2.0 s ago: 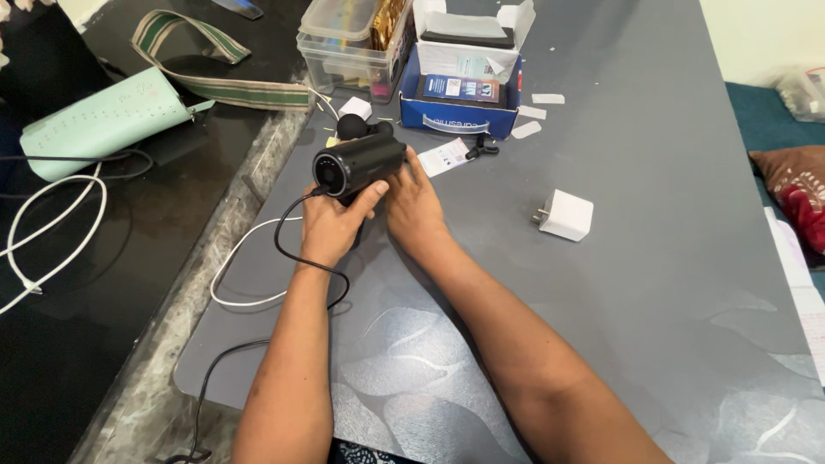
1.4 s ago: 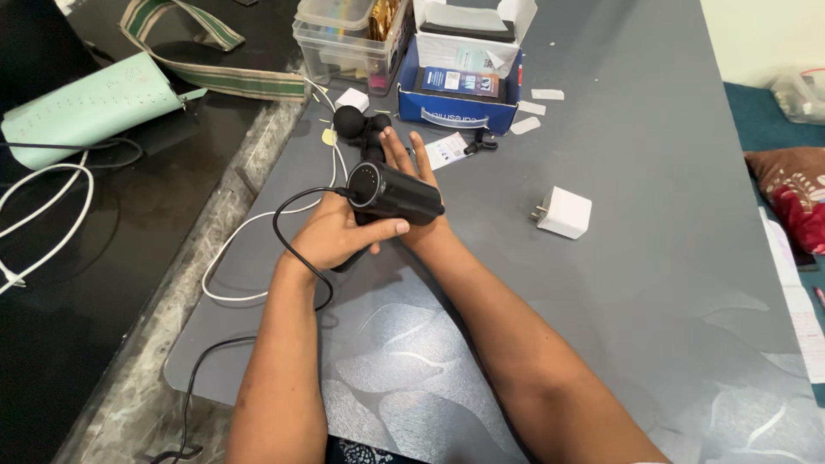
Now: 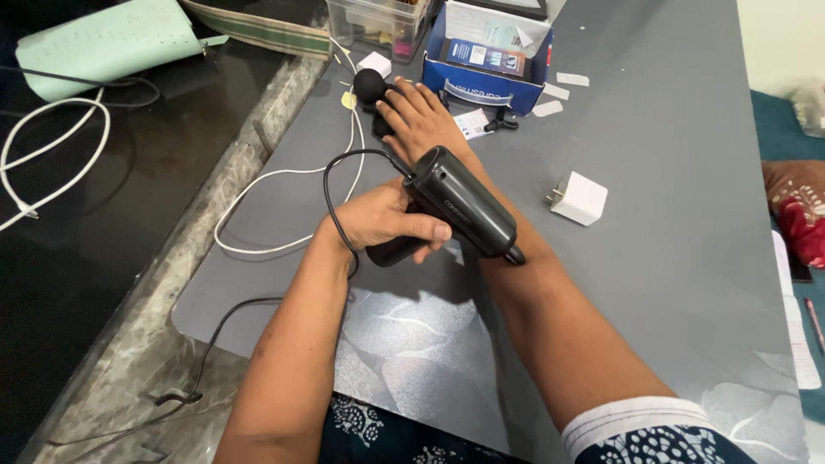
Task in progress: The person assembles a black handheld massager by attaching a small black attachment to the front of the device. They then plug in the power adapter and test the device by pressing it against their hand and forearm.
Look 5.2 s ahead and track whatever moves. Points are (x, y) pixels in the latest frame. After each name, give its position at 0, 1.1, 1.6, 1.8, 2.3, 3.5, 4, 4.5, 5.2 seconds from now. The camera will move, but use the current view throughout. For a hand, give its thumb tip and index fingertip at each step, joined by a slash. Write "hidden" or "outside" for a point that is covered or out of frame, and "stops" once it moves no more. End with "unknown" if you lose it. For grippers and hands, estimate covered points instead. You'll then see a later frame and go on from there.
black handheld massage gun: (456, 206) (435, 161) (465, 183) (484, 199) (433, 154) (397, 142) (421, 162) (446, 184) (396, 112)
black bullet-shaped massager attachment: (514, 255) (490, 191) (519, 216) (539, 241) hidden hidden hidden hidden hidden
black charging cable: (348, 246) (354, 234) (368, 244) (374, 248) (375, 235) (345, 225) (353, 230) (358, 244) (389, 238)
left hand: (445, 232)/(447, 228) (440, 187)/(434, 188) (469, 210)/(466, 208) (482, 228)/(478, 224) (451, 182)/(439, 180) (411, 161)/(405, 164) (432, 186)/(424, 182) (454, 226)/(453, 197) (415, 153)/(347, 97)
right hand: (387, 139)/(382, 100) (389, 134)/(381, 105) (392, 129)/(379, 106) (394, 129)/(384, 105) (399, 125)/(411, 87) (451, 106)/(456, 78) (463, 118)/(461, 88) (465, 115)/(466, 89) (432, 108)/(410, 95)

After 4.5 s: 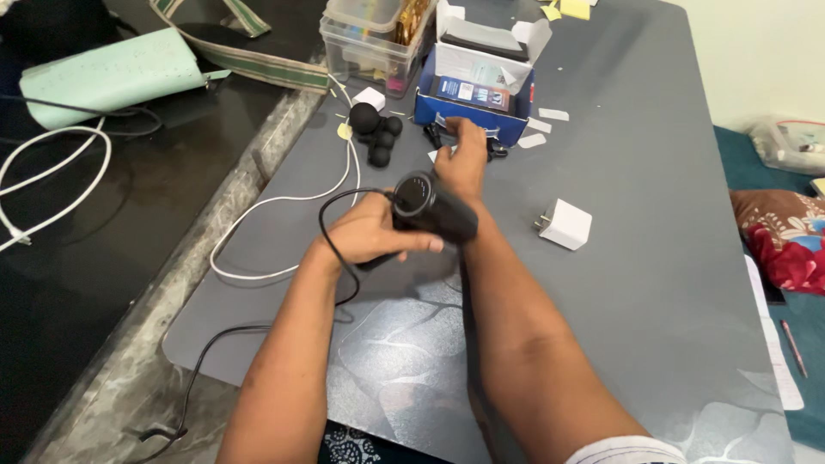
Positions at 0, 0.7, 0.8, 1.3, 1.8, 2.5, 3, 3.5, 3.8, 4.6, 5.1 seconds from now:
black handheld massage gun: (432, 211) (385, 145) (376, 146) (383, 143) (385, 143) (380, 145) (385, 142) (404, 146) (405, 154) (405, 157) (412, 154)
black bullet-shaped massager attachment: hidden hidden hidden hidden hidden hidden (326, 122) (343, 135) (346, 153) stops
black charging cable: (348, 268) (376, 263) (375, 263) (374, 263) (378, 261) (374, 265) (398, 242) (366, 250) (367, 265) stops
left hand: (440, 251)/(439, 223) (403, 183)/(340, 131) (397, 184)/(337, 129) (397, 187)/(349, 125) (399, 189)/(349, 126) (396, 178)/(341, 119) (400, 186)/(349, 124) (338, 159)/(322, 126) (354, 164)/(349, 137) (347, 146)/(341, 159) (351, 159)/(348, 140)
right hand: (449, 149)/(449, 126) (418, 142)/(398, 130) (402, 154)/(385, 126) (403, 156)/(385, 119) (405, 152)/(385, 121) (423, 143)/(390, 130) (390, 200)/(398, 194) (406, 149)/(389, 159) (416, 153)/(386, 166) (418, 158)/(388, 174) (427, 150)/(394, 168)

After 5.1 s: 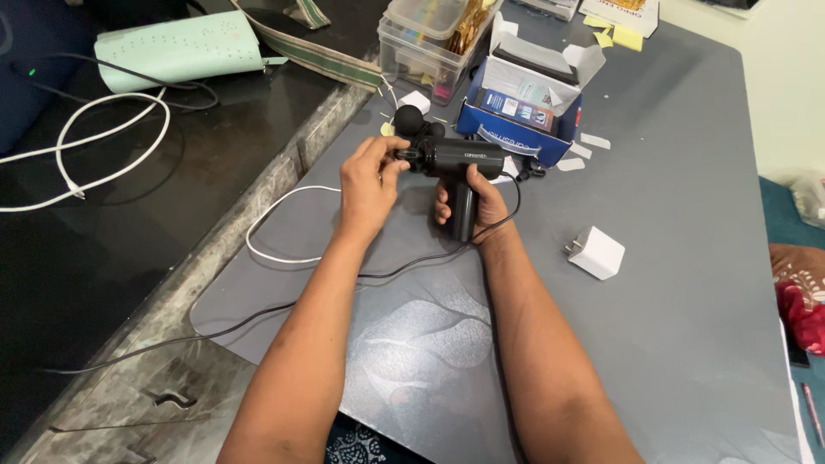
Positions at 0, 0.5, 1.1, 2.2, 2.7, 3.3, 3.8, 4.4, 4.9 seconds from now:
left hand: (404, 163)/(403, 144) (405, 163)/(405, 145) (398, 148)/(391, 177) (408, 156)/(401, 151) (396, 148)/(389, 150) (403, 157)/(396, 157) (408, 157)/(402, 151) (406, 162)/(402, 155) (398, 150)/(387, 166)

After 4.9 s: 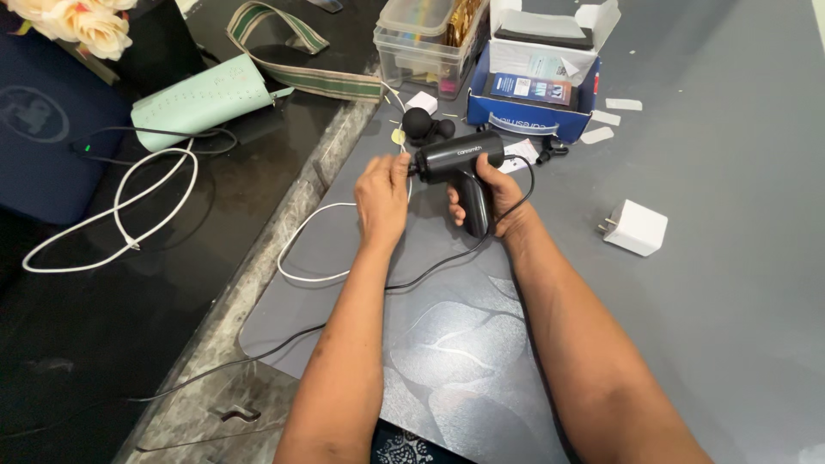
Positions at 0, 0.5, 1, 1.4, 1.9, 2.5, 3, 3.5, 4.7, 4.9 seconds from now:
black bullet-shaped massager attachment: (410, 170) (409, 161) (408, 161) (407, 161) (410, 160) (413, 159) (411, 164) (410, 163) (383, 162) (402, 164)
left hand: (405, 155)/(398, 172) (415, 163)/(411, 151) (408, 156)/(402, 177) (418, 166)/(413, 156) (403, 151)/(403, 172) (414, 166)/(414, 151) (405, 154)/(400, 173) (419, 166)/(415, 150) (365, 147)/(384, 186) (391, 152)/(404, 173)

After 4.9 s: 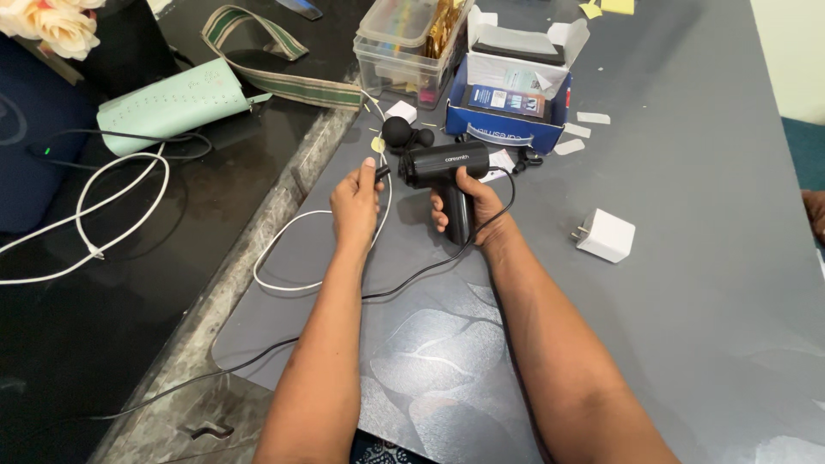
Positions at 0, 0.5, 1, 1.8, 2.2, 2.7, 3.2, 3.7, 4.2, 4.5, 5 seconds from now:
black handheld massage gun: (447, 170) (482, 155) (489, 169) (530, 175) (526, 173) (526, 173) (504, 173) (497, 178) (496, 179) (494, 182) (494, 186)
black bullet-shaped massager attachment: (380, 173) (404, 192) (416, 185) (405, 172) (405, 172) hidden hidden hidden hidden hidden hidden
black flat-head massager attachment: hidden hidden hidden hidden hidden (444, 156) (422, 164) (434, 169) (434, 170) (438, 181) (438, 185)
black charging cable: (398, 289) (406, 277) (418, 275) (452, 286) (456, 281) (426, 294) (423, 283) (426, 284) (425, 286) (423, 290) (421, 293)
left hand: (370, 160)/(383, 182) (411, 201)/(399, 186) (416, 196)/(410, 184) (457, 158)/(473, 137) (470, 158)/(470, 131) (445, 163)/(446, 149) (433, 168)/(424, 160) (436, 175)/(434, 155) (443, 174)/(437, 166) (433, 157)/(445, 172) (433, 168)/(429, 184)
right hand: (466, 168)/(431, 186) (505, 148)/(461, 158) (507, 166)/(468, 183) (535, 171)/(511, 178) (533, 168)/(505, 178) (533, 168)/(505, 175) (536, 169)/(484, 183) (538, 170)/(477, 186) (538, 170)/(476, 189) (536, 171)/(472, 191) (535, 175)/(470, 195)

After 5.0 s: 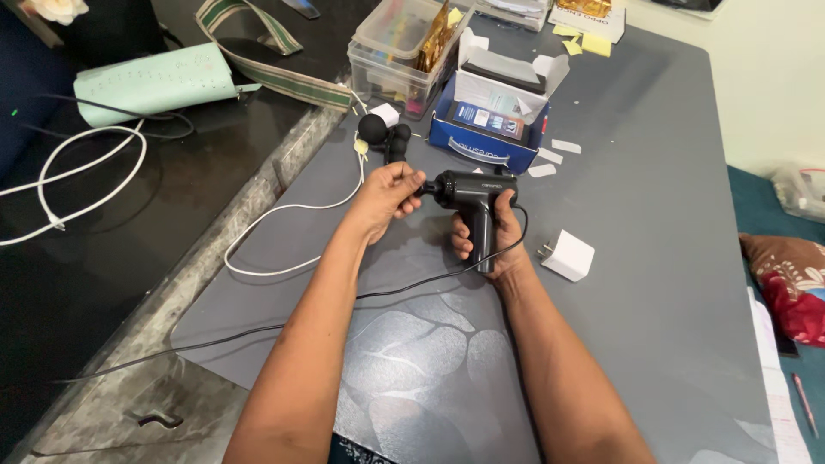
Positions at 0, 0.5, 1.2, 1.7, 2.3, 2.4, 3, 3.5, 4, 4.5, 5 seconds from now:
black handheld massage gun: (477, 196) (477, 197) (476, 194) (469, 197) (471, 194) (470, 198) (448, 208) (455, 200) (462, 194) stops
black flat-head massager attachment: (424, 188) (424, 189) (425, 183) (412, 190) (419, 184) (413, 192) (396, 203) (402, 183) (408, 184) (413, 173) (412, 179)
black charging cable: (396, 291) (391, 286) (390, 289) (388, 299) (389, 296) (387, 300) (389, 311) (388, 310) (392, 299) stops
left hand: (421, 172)/(416, 187) (416, 181)/(418, 177) (421, 181)/(425, 174) (407, 170)/(408, 209) (419, 179)/(423, 180) (388, 147)/(416, 165) (387, 140)/(411, 149) (395, 160)/(389, 207) (411, 182)/(405, 180) (394, 153)/(406, 175) (405, 167)/(407, 189)
right hand: (515, 191)/(452, 203) (505, 192)/(454, 208) (501, 191)/(454, 211) (502, 197)/(448, 213) (511, 189)/(453, 216) (511, 194)/(450, 215) (480, 200)/(429, 227) (483, 204)/(433, 209) (495, 187)/(446, 210) (500, 187)/(447, 200) (497, 185)/(442, 199)

